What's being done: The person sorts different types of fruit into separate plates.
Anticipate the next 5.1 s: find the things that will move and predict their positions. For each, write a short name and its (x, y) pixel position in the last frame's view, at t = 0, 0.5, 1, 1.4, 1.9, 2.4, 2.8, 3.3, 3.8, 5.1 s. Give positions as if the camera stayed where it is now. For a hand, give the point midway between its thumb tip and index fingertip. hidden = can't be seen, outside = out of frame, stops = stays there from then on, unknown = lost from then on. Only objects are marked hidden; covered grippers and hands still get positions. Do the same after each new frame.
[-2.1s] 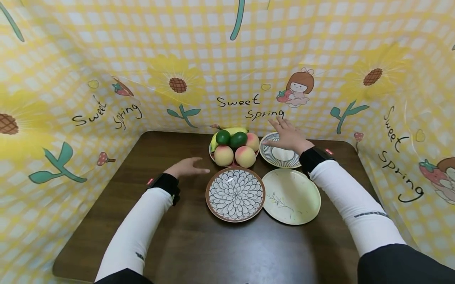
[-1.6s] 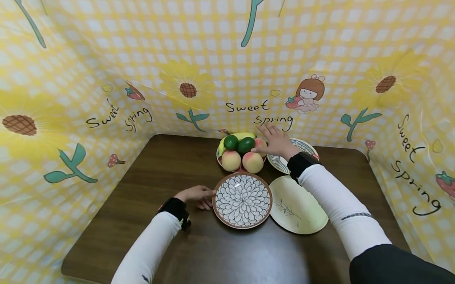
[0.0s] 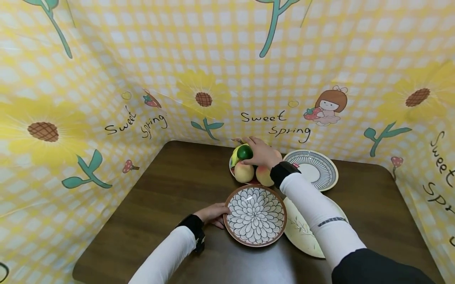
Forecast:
green avocado: (245, 152) (243, 153) (243, 153) (243, 153) (239, 150) (240, 153) (248, 170) (252, 194) (253, 219) (253, 224)
left hand: (226, 211) (226, 211) (225, 205) (224, 202) (221, 202) stops
right hand: (235, 150) (229, 151) (230, 151) (229, 152) (226, 148) (228, 150) (234, 168) (238, 194) (240, 218) (238, 225)

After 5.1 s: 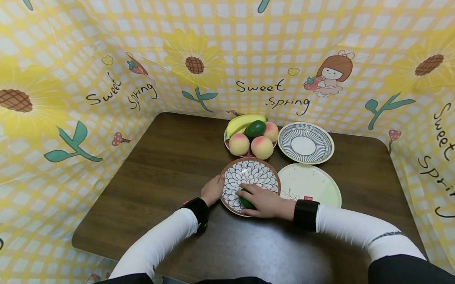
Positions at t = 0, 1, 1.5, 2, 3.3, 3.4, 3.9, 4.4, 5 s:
green avocado: (255, 129) (255, 129) (252, 130) (252, 130) (254, 132) (255, 135) (260, 175) (261, 190) (263, 191)
right hand: (232, 201) (240, 122) (237, 127) (240, 130) (243, 130) (244, 136) (246, 175) (247, 191) (247, 192)

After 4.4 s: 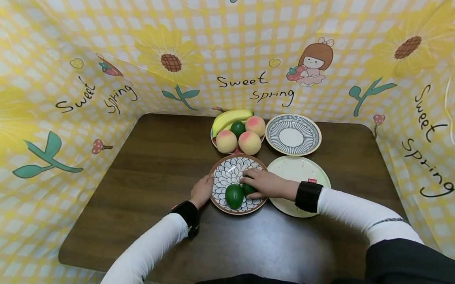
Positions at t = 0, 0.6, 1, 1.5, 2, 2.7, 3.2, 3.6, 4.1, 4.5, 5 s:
green avocado: (238, 128) (238, 128) (238, 128) (235, 130) (233, 133) (234, 131) (234, 127) (240, 124) (240, 137) (234, 161) (233, 173)
right hand: (236, 189) (236, 191) (229, 159) (221, 128) (225, 133) (227, 132) (225, 126) (230, 125) (229, 137) (223, 161) (221, 174)

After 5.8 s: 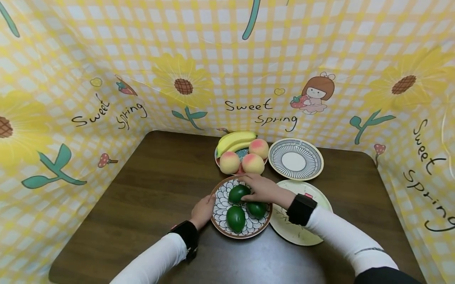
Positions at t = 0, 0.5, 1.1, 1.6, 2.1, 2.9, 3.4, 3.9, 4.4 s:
left hand: (208, 193) (208, 193) (208, 193) (208, 193) (210, 194) (184, 173) (217, 155) (230, 154) (232, 158)
right hand: (234, 188) (279, 191) (324, 217) (323, 223) stops

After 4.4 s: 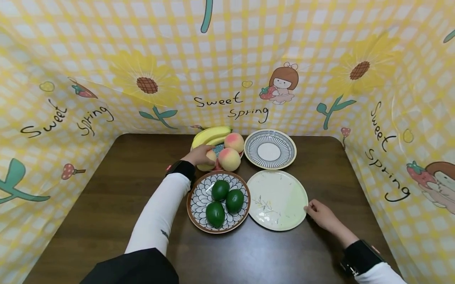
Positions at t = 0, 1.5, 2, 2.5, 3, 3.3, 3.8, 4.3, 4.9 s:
peach: (206, 160) (218, 147) (246, 152) (286, 174) (297, 190) (298, 192) (297, 188) (293, 189) (293, 189)
left hand: (208, 155) (219, 147) (247, 153) (285, 175) (296, 190) (298, 192) (298, 180) (246, 150) (232, 155)

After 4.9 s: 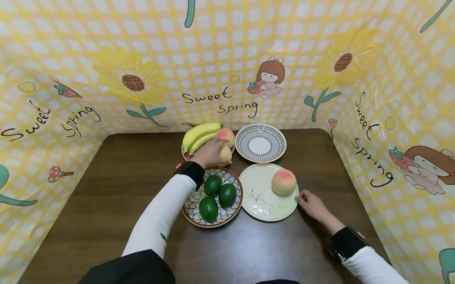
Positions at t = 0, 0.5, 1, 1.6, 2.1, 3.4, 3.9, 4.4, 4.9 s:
peach: (223, 154) (223, 154) (223, 154) (223, 155) (228, 152) (262, 175) stops
left hand: (223, 151) (221, 151) (222, 153) (221, 153) (227, 152) (258, 176) (260, 177) (238, 136) (223, 135)

